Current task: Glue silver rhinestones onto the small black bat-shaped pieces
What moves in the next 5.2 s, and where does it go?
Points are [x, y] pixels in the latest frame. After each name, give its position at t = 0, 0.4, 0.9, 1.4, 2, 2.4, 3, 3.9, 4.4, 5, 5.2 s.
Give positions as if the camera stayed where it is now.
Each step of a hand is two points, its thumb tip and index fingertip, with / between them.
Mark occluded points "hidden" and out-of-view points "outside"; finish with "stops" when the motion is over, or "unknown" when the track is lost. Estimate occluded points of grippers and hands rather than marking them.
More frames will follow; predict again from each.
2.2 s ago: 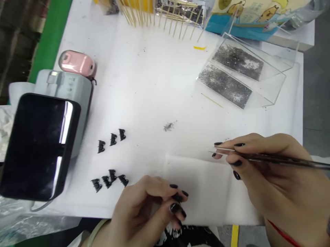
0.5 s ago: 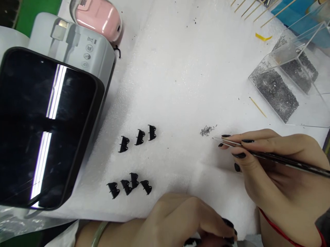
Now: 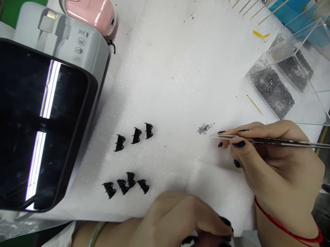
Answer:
metal tweezers with yellow end: [273, 141] [275, 142] [276, 143] [278, 143] [280, 143] [286, 149] [288, 152] [283, 151] [306, 176] [305, 189] [306, 188]
small black bat-shaped piece: hidden hidden hidden hidden hidden hidden hidden hidden [201, 200] [206, 193] [206, 192]
right hand: [229, 136]/[242, 137] [230, 137]/[244, 138] [230, 137]/[245, 137] [229, 135]/[243, 137] [227, 136]/[241, 137] [230, 142]/[244, 143] [227, 144]/[240, 148] [225, 143]/[236, 147] [236, 169]/[265, 179] [227, 196]/[274, 222] [228, 192]/[272, 219]

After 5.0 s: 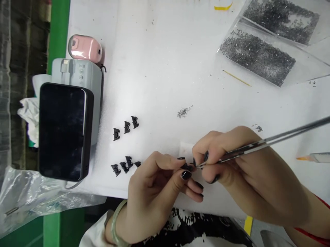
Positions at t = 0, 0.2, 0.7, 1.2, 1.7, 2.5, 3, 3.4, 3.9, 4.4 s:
metal tweezers with yellow end: [263, 143] [266, 143] [266, 146] [265, 138] [264, 138] [262, 138] [261, 138] [260, 138] [256, 123] [254, 125]
right hand: [200, 164]/[227, 175] [201, 162]/[227, 173] [199, 161]/[211, 170] [200, 162]/[218, 167] [200, 161]/[221, 168] [197, 163]/[217, 166] [197, 162]/[217, 167] [197, 160]/[221, 171] [197, 153]/[211, 160] [195, 158]/[218, 167]

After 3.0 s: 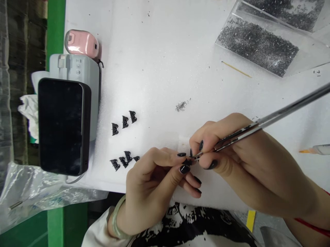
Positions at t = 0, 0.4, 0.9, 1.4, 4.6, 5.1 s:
metal tweezers with yellow end: [259, 125] [258, 125] [254, 109] [252, 111] [232, 169] [233, 165]
right hand: [194, 153]/[214, 157] [194, 152]/[218, 161] [194, 144]/[208, 150] [192, 150]/[215, 157] [214, 166]/[222, 174] [211, 166]/[223, 167]

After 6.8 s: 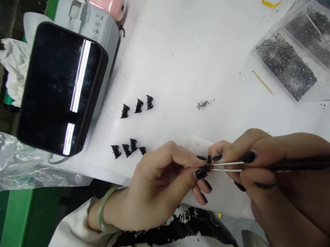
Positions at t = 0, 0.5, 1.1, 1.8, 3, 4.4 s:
metal tweezers with yellow end: [274, 165] [275, 163] hidden hidden hidden [277, 154]

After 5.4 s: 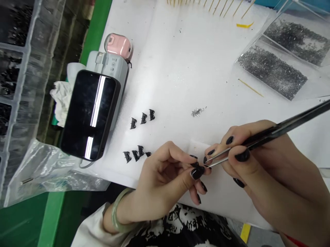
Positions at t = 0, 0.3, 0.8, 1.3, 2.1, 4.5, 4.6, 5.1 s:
metal tweezers with yellow end: [268, 134] [267, 135] [267, 136] [266, 136] [295, 135] hidden hidden outside
small black bat-shaped piece: [200, 168] [199, 169] [200, 169] [200, 169] [198, 168] [198, 177] [200, 176] [202, 175]
left hand: [199, 169]/[197, 166] [199, 170]/[199, 165] [199, 171]/[199, 166] [197, 170]/[199, 165] [198, 168]/[196, 166] [202, 175]/[198, 166] [205, 176]/[197, 167] unknown
right hand: [224, 138]/[235, 150] [218, 145]/[229, 158] [217, 147]/[227, 159] [218, 147]/[225, 155] [224, 151]/[232, 161] unknown

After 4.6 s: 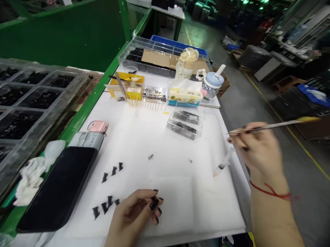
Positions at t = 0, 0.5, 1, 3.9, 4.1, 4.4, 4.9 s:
metal tweezers with yellow end: [271, 126] [223, 128] [196, 156] hidden [165, 163] [170, 170] [171, 172]
small black bat-shaped piece: [155, 200] [156, 198] [157, 196] [154, 191] [152, 188] stops
right hand: [240, 126]/[240, 131] [213, 128]/[212, 131] [181, 161]/[185, 159] unknown

